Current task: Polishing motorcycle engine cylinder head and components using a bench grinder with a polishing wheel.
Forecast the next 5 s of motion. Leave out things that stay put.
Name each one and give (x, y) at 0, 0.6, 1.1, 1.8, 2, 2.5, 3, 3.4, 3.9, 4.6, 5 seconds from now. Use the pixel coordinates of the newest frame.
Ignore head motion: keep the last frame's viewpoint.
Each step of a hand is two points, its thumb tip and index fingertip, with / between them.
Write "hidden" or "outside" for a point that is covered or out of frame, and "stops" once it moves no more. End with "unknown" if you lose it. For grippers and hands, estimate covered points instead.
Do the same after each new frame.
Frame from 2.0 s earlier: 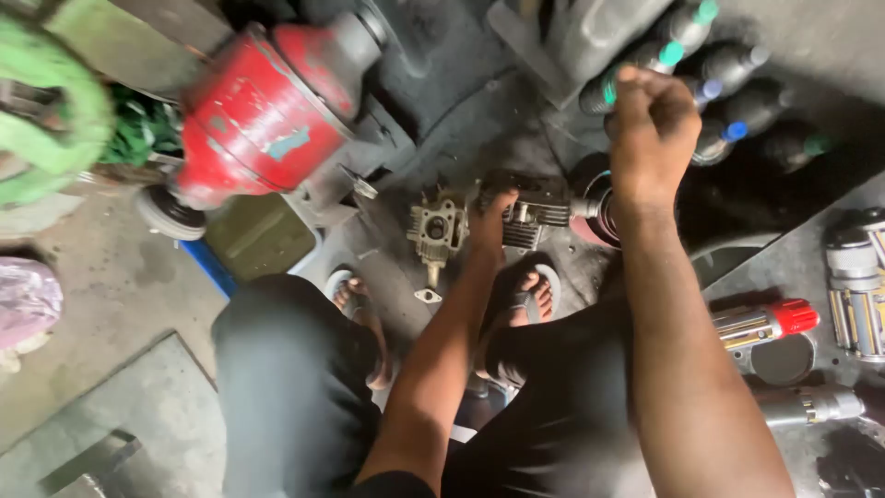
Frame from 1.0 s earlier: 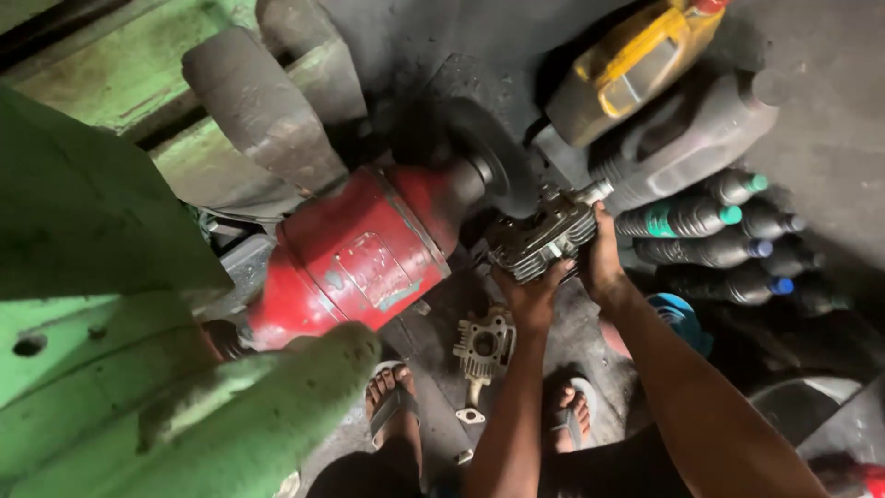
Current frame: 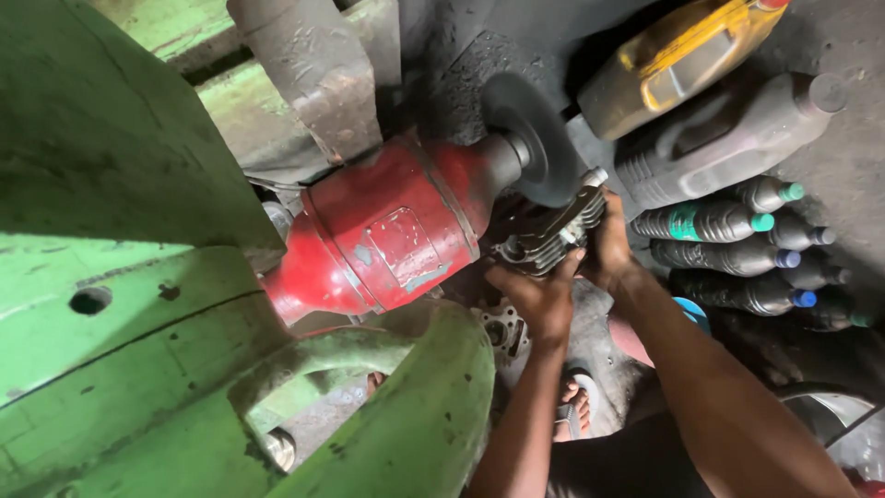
finned metal motorcycle cylinder head: (548, 232) (543, 239) (565, 228) (590, 219) (591, 213) (597, 215) (562, 233) (560, 246) (592, 213) (583, 209) (580, 209)
left hand: (578, 249)/(508, 231) (579, 265)/(515, 249) (596, 249)/(534, 217) (611, 254)/(550, 215) (609, 249)/(567, 209) (614, 253)/(575, 217) (589, 264)/(520, 236) (596, 266)/(530, 241) (603, 256)/(545, 225) (590, 252)/(543, 216) (589, 242)/(561, 210)
right hand: (606, 184)/(560, 195) (605, 193)/(562, 201) (638, 197)/(587, 193) (664, 205)/(611, 188) (663, 201)/(605, 187) (663, 205)/(610, 187) (637, 202)/(596, 199) (634, 207)/(595, 211) (665, 199)/(624, 186) (651, 191)/(602, 179) (649, 185)/(593, 179)

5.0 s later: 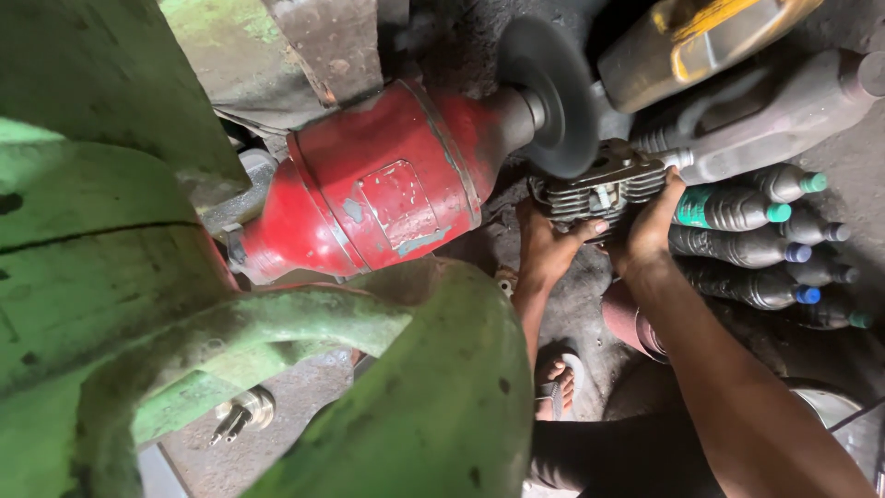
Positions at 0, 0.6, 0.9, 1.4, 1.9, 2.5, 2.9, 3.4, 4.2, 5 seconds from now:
finned metal motorcycle cylinder head: (600, 188) (595, 188) (601, 189) (598, 188) (589, 192) (575, 201) (590, 193) (589, 191) (587, 188) (571, 206)
left hand: (605, 225)/(579, 187) (600, 224)/(579, 195) (606, 227)/(571, 189) (603, 229)/(553, 198) (604, 229)/(552, 192) (600, 241)/(535, 215) (606, 235)/(542, 193) (600, 227)/(542, 179) (605, 230)/(552, 193) (606, 248)/(548, 219)
right hand: (679, 169)/(618, 157) (673, 166)/(604, 163) (677, 169)/(610, 158) (680, 169)/(618, 155) (673, 163)/(612, 154) (662, 171)/(608, 171) (680, 169)/(619, 158) (669, 166)/(609, 154) (676, 168)/(611, 154) (662, 176)/(607, 169)

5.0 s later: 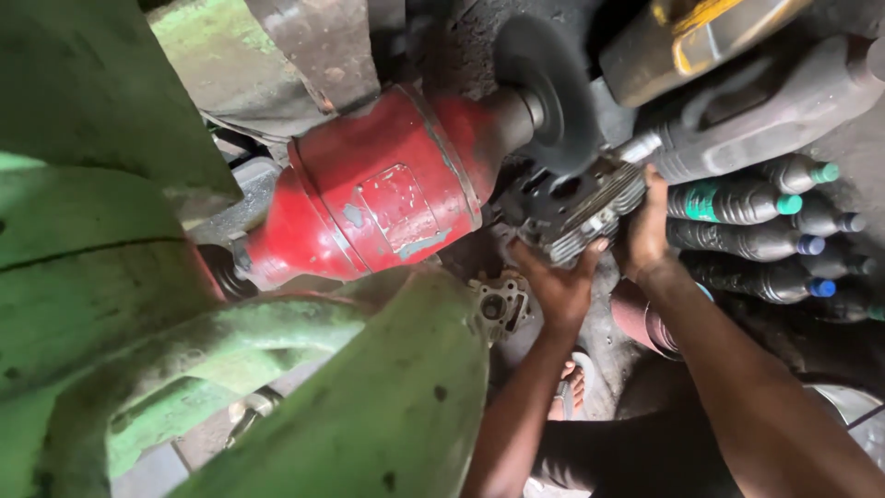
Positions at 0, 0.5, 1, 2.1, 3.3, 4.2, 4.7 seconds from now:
finned metal motorcycle cylinder head: (570, 203) (581, 214) (635, 244) (578, 187) (591, 185) (573, 197) (568, 195)
left hand: (606, 244)/(547, 217) (605, 260)/(531, 236) (600, 308)/(588, 213) (622, 206)/(546, 170) (641, 196)/(556, 175) (629, 224)/(525, 206) (624, 217)/(525, 199)
right hand: (660, 170)/(605, 165) (666, 180)/(616, 186) (698, 191)/(661, 199) (663, 158)/(593, 153) (669, 157)/(603, 159) (648, 161)/(599, 172) (637, 157)/(590, 167)

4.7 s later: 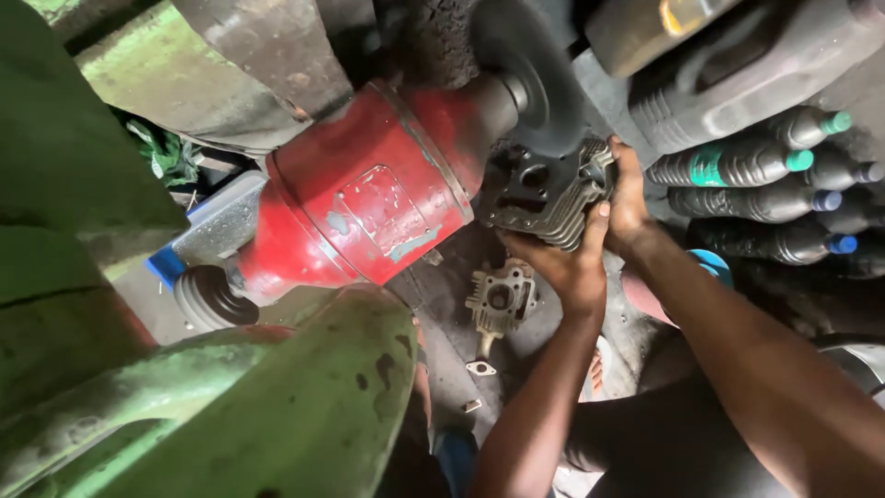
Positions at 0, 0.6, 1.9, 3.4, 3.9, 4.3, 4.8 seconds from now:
left hand: (602, 209)/(503, 199) (601, 208)/(500, 200) (611, 214)/(507, 201) (606, 217)/(502, 212) (606, 211)/(487, 204) stops
right hand: (616, 141)/(570, 156) (620, 140)/(575, 158) (630, 143)/(588, 151) (624, 147)/(581, 159) (618, 162)/(588, 175) (619, 159)/(581, 166) (619, 157)/(587, 171)

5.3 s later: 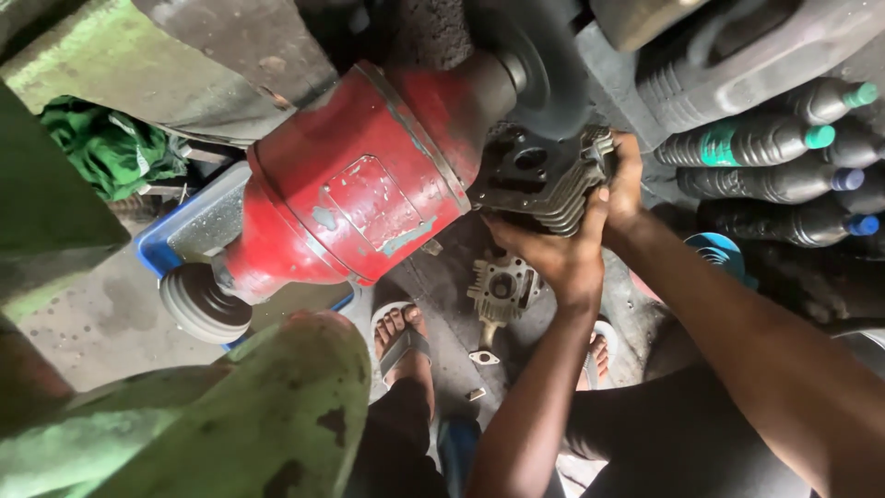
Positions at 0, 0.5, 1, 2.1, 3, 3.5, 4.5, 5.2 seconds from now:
finned metal motorcycle cylinder head: (542, 176) (540, 166) (547, 168) (552, 171) (563, 182) (579, 172) (546, 179) (543, 176)
left hand: (601, 192)/(481, 190) (595, 176)/(474, 176) (604, 189)/(485, 180) (625, 195)/(482, 201) (623, 215)/(500, 216) (632, 203)/(506, 193) (602, 202)/(489, 202) (595, 187)/(495, 183)
right hand: (617, 127)/(570, 141) (612, 122)/(563, 131) (624, 120)/(574, 134) (631, 135)/(599, 143) (647, 136)/(618, 141) (663, 138)/(628, 140) (626, 128)/(579, 142) (619, 125)/(564, 140)

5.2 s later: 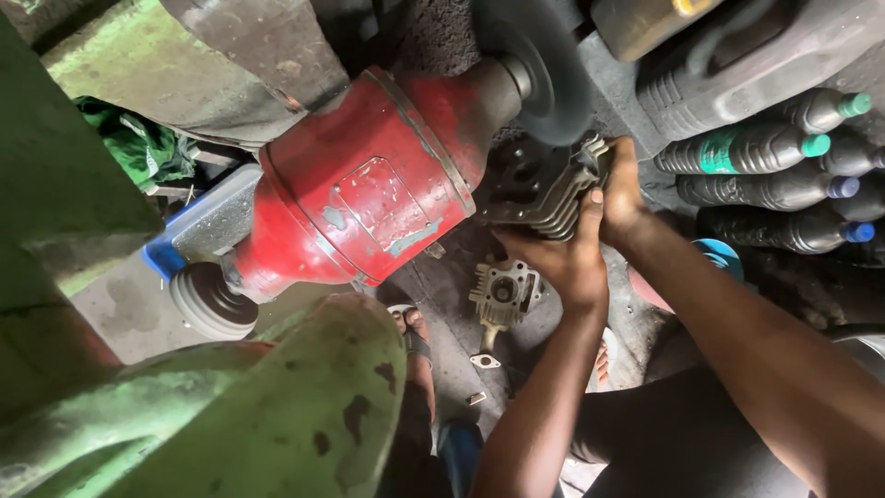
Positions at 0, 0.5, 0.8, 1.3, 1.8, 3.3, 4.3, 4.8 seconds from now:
finned metal motorcycle cylinder head: (542, 184) (537, 179) (550, 175) (555, 172) (557, 182) (582, 168) stops
left hand: (593, 195)/(495, 190) (587, 191)/(500, 179) (598, 191)/(492, 183) (612, 190)/(497, 182) (624, 209)/(496, 203) (604, 220)/(564, 179) (600, 220)/(562, 181) (608, 218)/(572, 179)
right hand: (616, 135)/(562, 149) (611, 135)/(561, 144) (623, 134)/(576, 145) (628, 131)/(579, 139) (634, 141)/(595, 152) (674, 130)/(594, 129) (667, 130)/(595, 127) (680, 124)/(599, 124)

